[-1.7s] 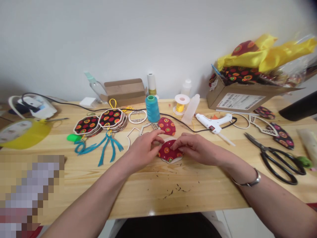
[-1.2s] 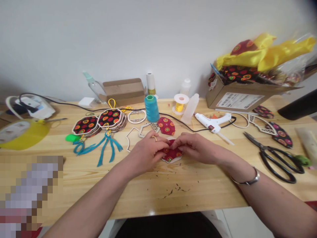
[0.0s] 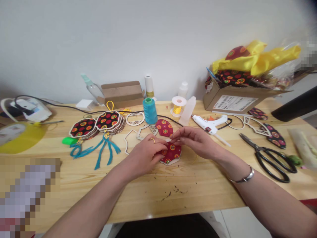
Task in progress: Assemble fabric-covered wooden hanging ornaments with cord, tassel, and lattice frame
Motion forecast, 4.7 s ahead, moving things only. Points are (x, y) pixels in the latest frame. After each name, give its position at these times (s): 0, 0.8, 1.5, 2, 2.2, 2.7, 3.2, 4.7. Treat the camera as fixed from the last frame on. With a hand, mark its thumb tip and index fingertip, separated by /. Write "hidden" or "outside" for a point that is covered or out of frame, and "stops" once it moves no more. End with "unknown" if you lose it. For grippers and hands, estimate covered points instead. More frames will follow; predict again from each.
left hand: (163, 153)/(169, 155) (163, 153)/(169, 155) (163, 153)/(170, 154) (160, 153)/(167, 153) (159, 153)/(166, 153) (162, 151)/(170, 140) (163, 154)/(173, 142) (166, 153)/(172, 143)
right hand: (179, 140)/(173, 138) (189, 152)/(176, 154) (191, 152)/(178, 153) (190, 152)/(177, 153) (190, 152)/(178, 154) (192, 138)/(184, 137) (190, 143)/(180, 143) (183, 146)/(178, 146)

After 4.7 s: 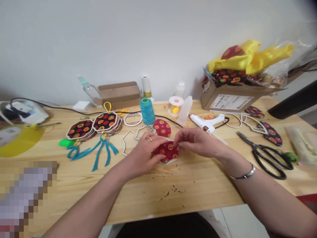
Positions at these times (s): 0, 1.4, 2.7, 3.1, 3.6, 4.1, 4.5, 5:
left hand: (163, 153)/(170, 143) (152, 152)/(165, 137) (163, 150)/(173, 148) (166, 154)/(174, 154) stops
right hand: (180, 146)/(175, 145) (177, 147)/(164, 140) (178, 145)/(169, 143) (174, 152)/(170, 146) stops

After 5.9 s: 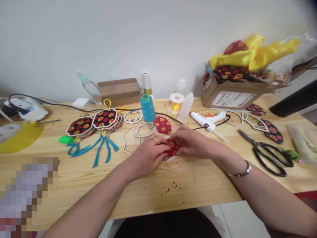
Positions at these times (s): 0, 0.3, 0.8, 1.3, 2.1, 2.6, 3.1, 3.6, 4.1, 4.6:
white hot glue gun: (207, 122) (207, 122) (207, 122) (207, 122) (207, 122) (204, 120) (206, 123) (220, 141) (217, 169) (210, 168)
left hand: (167, 152)/(174, 152) (166, 153)/(175, 154) (168, 153)/(177, 155) (169, 155)/(179, 156) (165, 154)/(178, 155) (166, 155)/(179, 154) (169, 153)/(176, 153) (170, 153)/(176, 153) (169, 153)/(176, 155) (168, 153)/(178, 154)
right hand: (175, 151)/(172, 146) (176, 151)/(169, 144) (176, 150)/(172, 146) (176, 149)/(172, 145) (201, 124)/(199, 126) (210, 116)/(202, 114) (210, 119)/(203, 120) (221, 143)/(212, 139) (212, 167)/(214, 169) (205, 164)/(210, 166)

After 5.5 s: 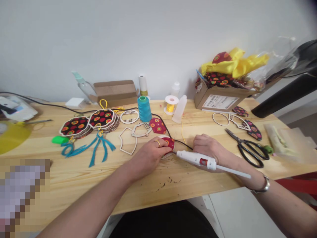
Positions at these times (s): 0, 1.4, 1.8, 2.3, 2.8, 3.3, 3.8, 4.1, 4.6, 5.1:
red patterned fan-shaped fabric piece: (168, 143) (168, 143) (168, 143) (168, 143) (166, 146) (165, 146) (162, 148) stops
white hot glue gun: (199, 160) (204, 157) (205, 135) (201, 128) stops
left hand: (162, 151)/(174, 151) (163, 152)/(175, 154) (163, 152)/(173, 154) (161, 152)/(174, 151) (165, 151)/(175, 148) (163, 149)/(172, 149) (155, 149)/(163, 141) (155, 148)/(164, 141) (156, 148)/(163, 144) (154, 142)/(161, 138)
right hand: (194, 157)/(201, 160) (196, 158)/(206, 158) (202, 135)/(205, 137) (210, 134)/(202, 126) (174, 140)/(168, 139) (172, 143)/(163, 139) (170, 147)/(162, 141) (170, 147)/(162, 140) (170, 147)/(162, 140) (171, 146)/(162, 137)

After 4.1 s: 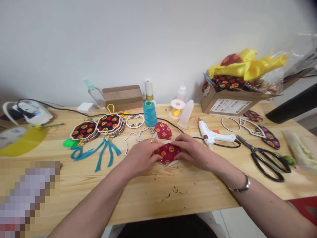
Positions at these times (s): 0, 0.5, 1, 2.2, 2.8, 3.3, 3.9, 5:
red patterned fan-shaped fabric piece: (167, 154) (168, 154) (167, 154) (168, 154) (168, 154) (176, 133) (176, 134) (168, 156)
pale solid wooden backing plate: (171, 163) (171, 163) (171, 163) (171, 163) (171, 163) (168, 153) (173, 158) (136, 134)
left hand: (160, 154)/(170, 147) (161, 154)/(168, 150) (160, 148)/(167, 143) (161, 143)/(162, 137) (153, 140)/(156, 133) (164, 152)/(159, 149) (176, 172)/(174, 146) (141, 137)/(132, 132)
right hand: (176, 153)/(168, 146) (176, 153)/(168, 146) (177, 153)/(168, 143) (175, 160)/(169, 142) (176, 159)/(170, 139) (184, 140)/(184, 122) (182, 141)/(183, 123) (175, 163)/(169, 142)

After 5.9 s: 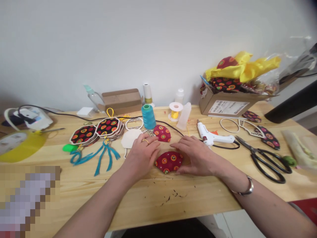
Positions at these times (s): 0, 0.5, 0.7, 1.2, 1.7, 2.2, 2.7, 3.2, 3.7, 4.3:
left hand: (158, 149)/(162, 145) (167, 166)/(170, 157) (168, 166)/(170, 157) (172, 169)/(170, 157) (172, 170)/(169, 161) (162, 159)/(169, 157) (158, 159)/(164, 153) (156, 158)/(162, 155) (156, 157)/(162, 156) (171, 171)/(172, 145)
right hand: (176, 172)/(170, 148) (180, 177)/(170, 147) (179, 165)/(173, 144) (176, 171)/(182, 159) (176, 161)/(179, 150) (182, 153)/(169, 153) (193, 151)/(180, 154) (196, 151)/(184, 157) (195, 152)/(185, 158) (195, 148)/(184, 150)

